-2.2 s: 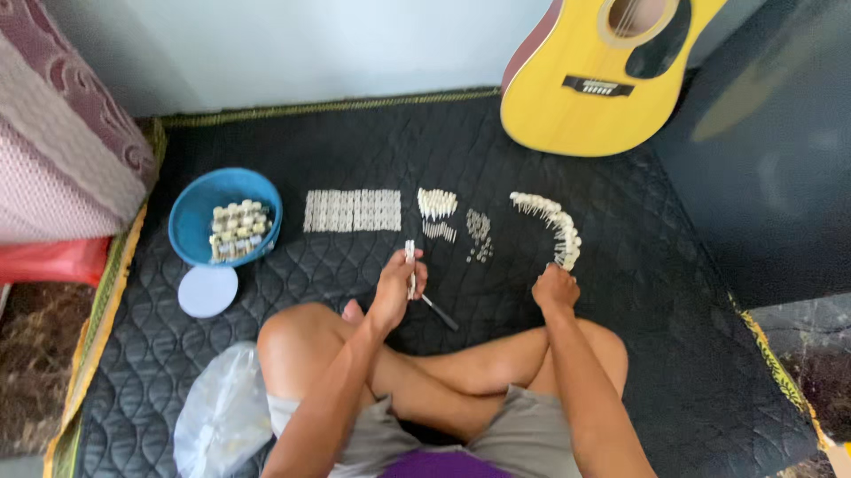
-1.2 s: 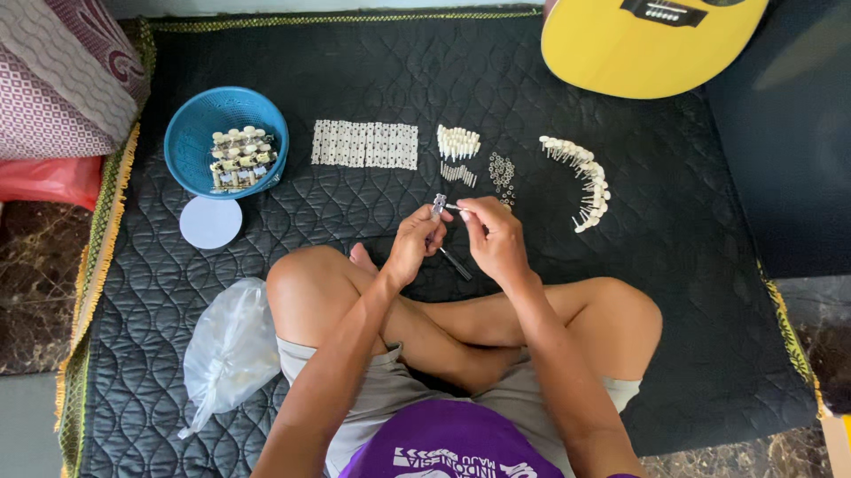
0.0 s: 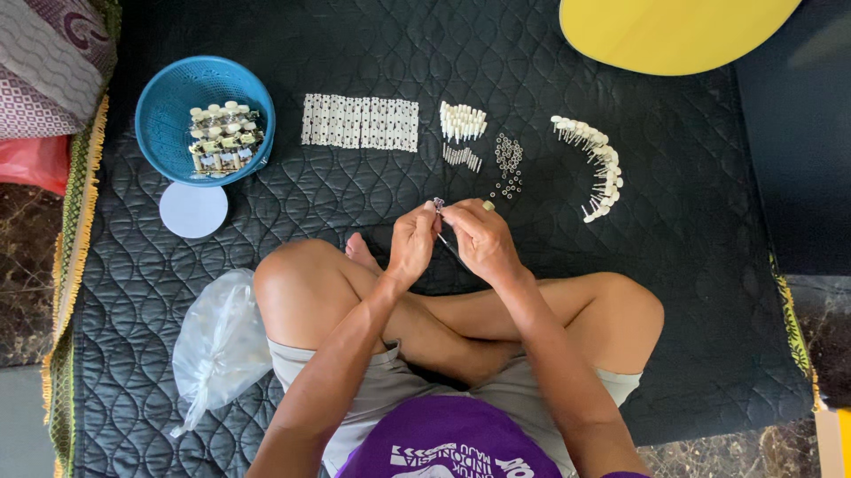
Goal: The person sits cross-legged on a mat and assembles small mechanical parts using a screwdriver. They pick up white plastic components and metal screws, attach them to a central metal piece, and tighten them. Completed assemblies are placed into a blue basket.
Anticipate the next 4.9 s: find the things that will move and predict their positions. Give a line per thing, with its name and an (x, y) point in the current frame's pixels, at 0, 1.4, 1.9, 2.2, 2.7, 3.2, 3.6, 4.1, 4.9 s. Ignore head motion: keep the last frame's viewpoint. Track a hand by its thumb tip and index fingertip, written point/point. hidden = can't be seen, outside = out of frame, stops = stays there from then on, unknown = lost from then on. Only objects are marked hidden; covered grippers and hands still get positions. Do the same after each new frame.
metal tuner mounting plate: (436, 208) (440, 209) (422, 196) (423, 190) (443, 201) (443, 210) (442, 225) (449, 224) (450, 222)
tuning peg with white knob: hidden hidden (434, 187) (436, 182) (456, 197) (457, 208) (457, 211) (462, 224) (462, 225)
left hand: (431, 203)/(442, 230) (432, 202)/(443, 229) (429, 206)/(435, 196) (425, 194)/(437, 188) (446, 199)/(453, 201) (447, 211)/(450, 208) (448, 214)/(443, 208) (457, 227)/(457, 217) (453, 227)/(456, 223)
right hand: (448, 214)/(439, 217) (452, 210)/(445, 235) (478, 172)/(483, 153) (480, 171)/(485, 162) (454, 194)/(451, 187) (447, 202)/(444, 195) (443, 213)/(440, 202) (448, 222)/(449, 211) (490, 198)/(489, 195)

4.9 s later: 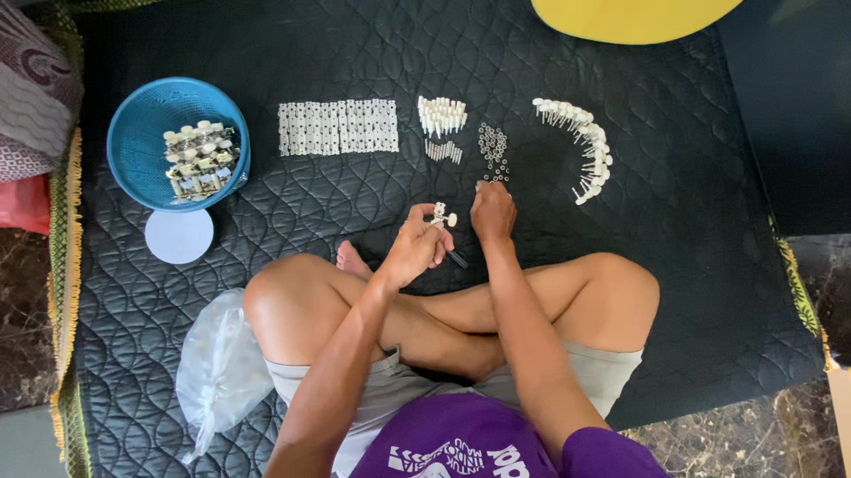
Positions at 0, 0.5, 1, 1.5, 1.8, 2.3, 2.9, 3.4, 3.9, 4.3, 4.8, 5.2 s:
metal tuner mounting plate: (437, 219) (436, 213) (437, 215) (437, 217) (436, 217) (436, 217) (430, 212) (424, 206) stops
black-handled screwdriver: (452, 254) (452, 254) (452, 254) (452, 254) (452, 254) (452, 254) (452, 254) (476, 200) (461, 206) (459, 206) (456, 209) (460, 218)
tuning peg with white knob: (451, 220) (448, 215) hidden hidden hidden hidden (443, 211) (435, 206) (435, 207) (436, 207) (434, 205) (431, 201)
left hand: (441, 224)/(444, 219) (439, 218)/(449, 227) (439, 217)/(446, 217) (437, 217)/(446, 218) (439, 218)/(448, 225) (439, 218)/(448, 233) (433, 213)/(440, 216) (424, 211)/(431, 211) (423, 209)/(433, 216) (423, 207)/(430, 208) (424, 210)/(423, 208) (422, 213)/(419, 197)
right hand: (479, 188)/(478, 185) (474, 193)/(477, 192) (444, 201)/(439, 201) (440, 203)/(436, 202) (442, 202)/(436, 202) (442, 205)/(437, 200) (470, 203)/(467, 199) (481, 211)/(477, 198) (465, 212)/(458, 202) (464, 213)/(457, 205) (457, 213)/(456, 210) (462, 228)/(462, 212)

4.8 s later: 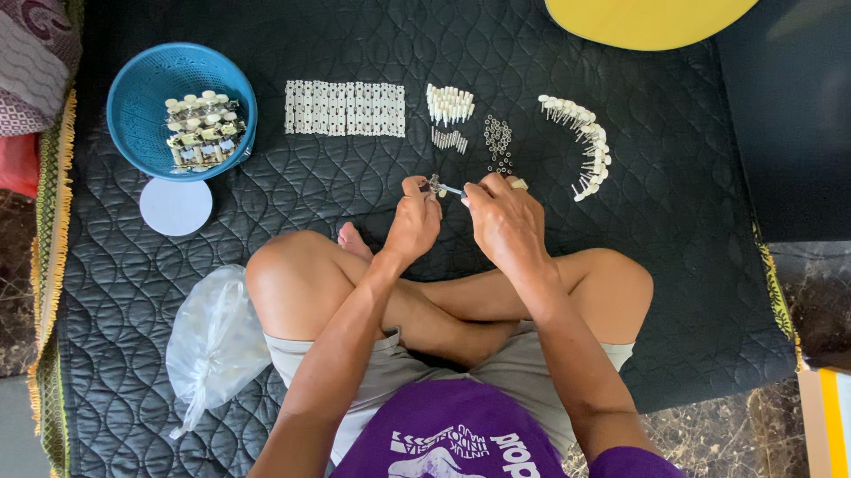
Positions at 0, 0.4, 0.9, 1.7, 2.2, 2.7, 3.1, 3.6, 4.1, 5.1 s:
black-handled screwdriver: (468, 195) (472, 205) (472, 206) stops
left hand: (431, 197)/(430, 195) (428, 201)/(426, 184) (414, 203)/(420, 190) (430, 198)/(415, 168) (429, 200)/(416, 173) stops
right hand: (469, 199)/(468, 196) (472, 214)/(474, 199) (467, 218)/(480, 198) (481, 207)/(480, 203) (470, 219)/(486, 197) (479, 209)/(479, 204) (482, 208)/(477, 206) (474, 215)/(480, 207) (470, 217)/(479, 200) (469, 223)/(484, 207)

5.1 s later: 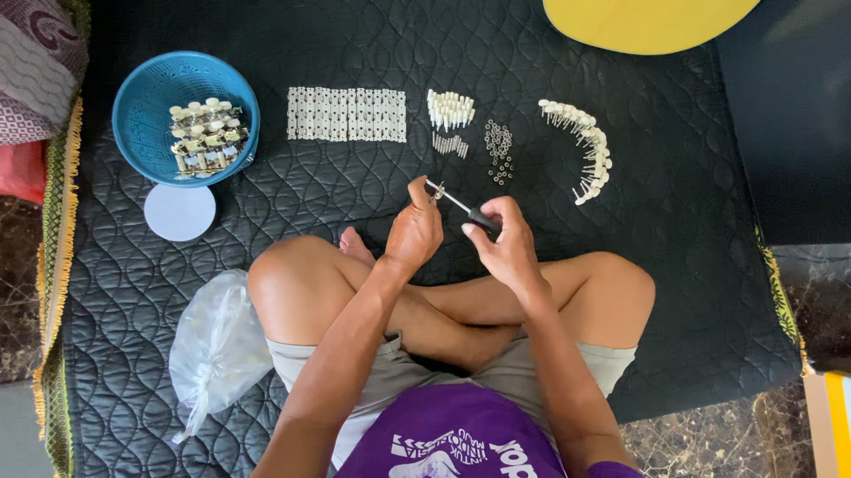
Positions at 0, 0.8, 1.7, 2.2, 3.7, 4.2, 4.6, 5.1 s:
metal tuner mounting plate: (437, 195) (438, 196) (423, 197) (413, 182) (444, 185) (436, 184) (431, 191) (428, 189)
black-handled screwdriver: (475, 215) (474, 219) (462, 225) stops
tuning peg with white knob: (440, 194) (441, 196) (437, 185) (428, 177) (462, 176) (452, 181) (449, 185) (444, 182)
left hand: (434, 208)/(420, 179) (434, 206)/(422, 174) (421, 188)/(429, 174) (413, 182)/(425, 189) (439, 200)/(452, 186) (429, 190)/(448, 194) (424, 194)/(443, 193) (418, 193)/(435, 189)
right hand: (468, 227)/(484, 211) (470, 219)/(462, 217) (467, 232)/(475, 220) (582, 196)/(579, 190) (455, 197)/(450, 188) (448, 199)/(438, 197) (441, 204)/(433, 203) (437, 200)/(436, 204)

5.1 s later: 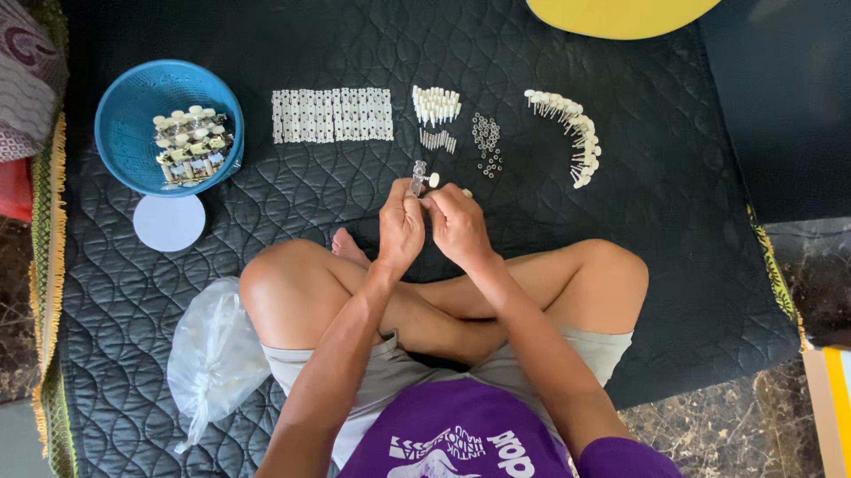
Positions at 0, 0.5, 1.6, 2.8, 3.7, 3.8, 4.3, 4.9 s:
metal tuner mounting plate: (416, 187) (410, 181) (416, 178) (430, 191) (439, 208) stops
tuning peg with white knob: (432, 179) (426, 170) (430, 160) (446, 173) (455, 191) stops
tuning peg with white knob: (425, 197) (422, 193) (430, 182) (443, 197) (452, 212) stops
left hand: (406, 192)/(423, 187) (403, 186)/(421, 188) (420, 191)/(427, 177) (434, 202)/(431, 185) (446, 219)/(444, 207) (446, 220)/(444, 207) (442, 216)/(440, 202) (443, 213)/(440, 200)
right hand: (426, 198)/(425, 202) (445, 191)/(433, 202) (448, 173)/(447, 170) (432, 193)/(430, 186) (435, 213)/(435, 205) (435, 214)/(435, 206) (470, 192)/(464, 175) (490, 178)/(493, 173)

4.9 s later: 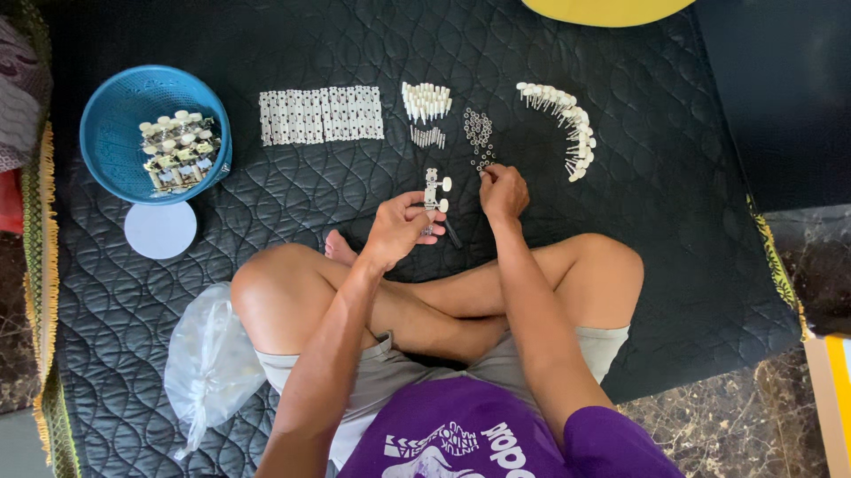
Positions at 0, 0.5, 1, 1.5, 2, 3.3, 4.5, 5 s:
metal tuner mounting plate: (429, 202) (425, 201) (426, 198) (428, 196) (430, 198) (417, 195) stops
black-handled screwdriver: (448, 228) (448, 228) hidden hidden hidden (442, 221) (447, 194) (446, 194)
tuning peg with white knob: (445, 185) (440, 184) (440, 181) (440, 178) (442, 180) (430, 174) stops
tuning peg with white knob: (443, 206) (438, 204) hidden hidden hidden (429, 197) stops
left hand: (434, 213)/(431, 199) (429, 213)/(427, 199) (429, 209)/(427, 196) (427, 207)/(426, 196) (428, 209)/(427, 196) (423, 204)/(421, 196) (419, 203)/(415, 195) (418, 203)/(412, 194)
right hand: (483, 174)/(487, 169) (483, 177)/(485, 176) (433, 201)/(430, 196) (433, 199)/(429, 196) (434, 201)/(432, 197) (440, 233)/(450, 216) (458, 197)/(445, 187) (456, 196)/(445, 189)

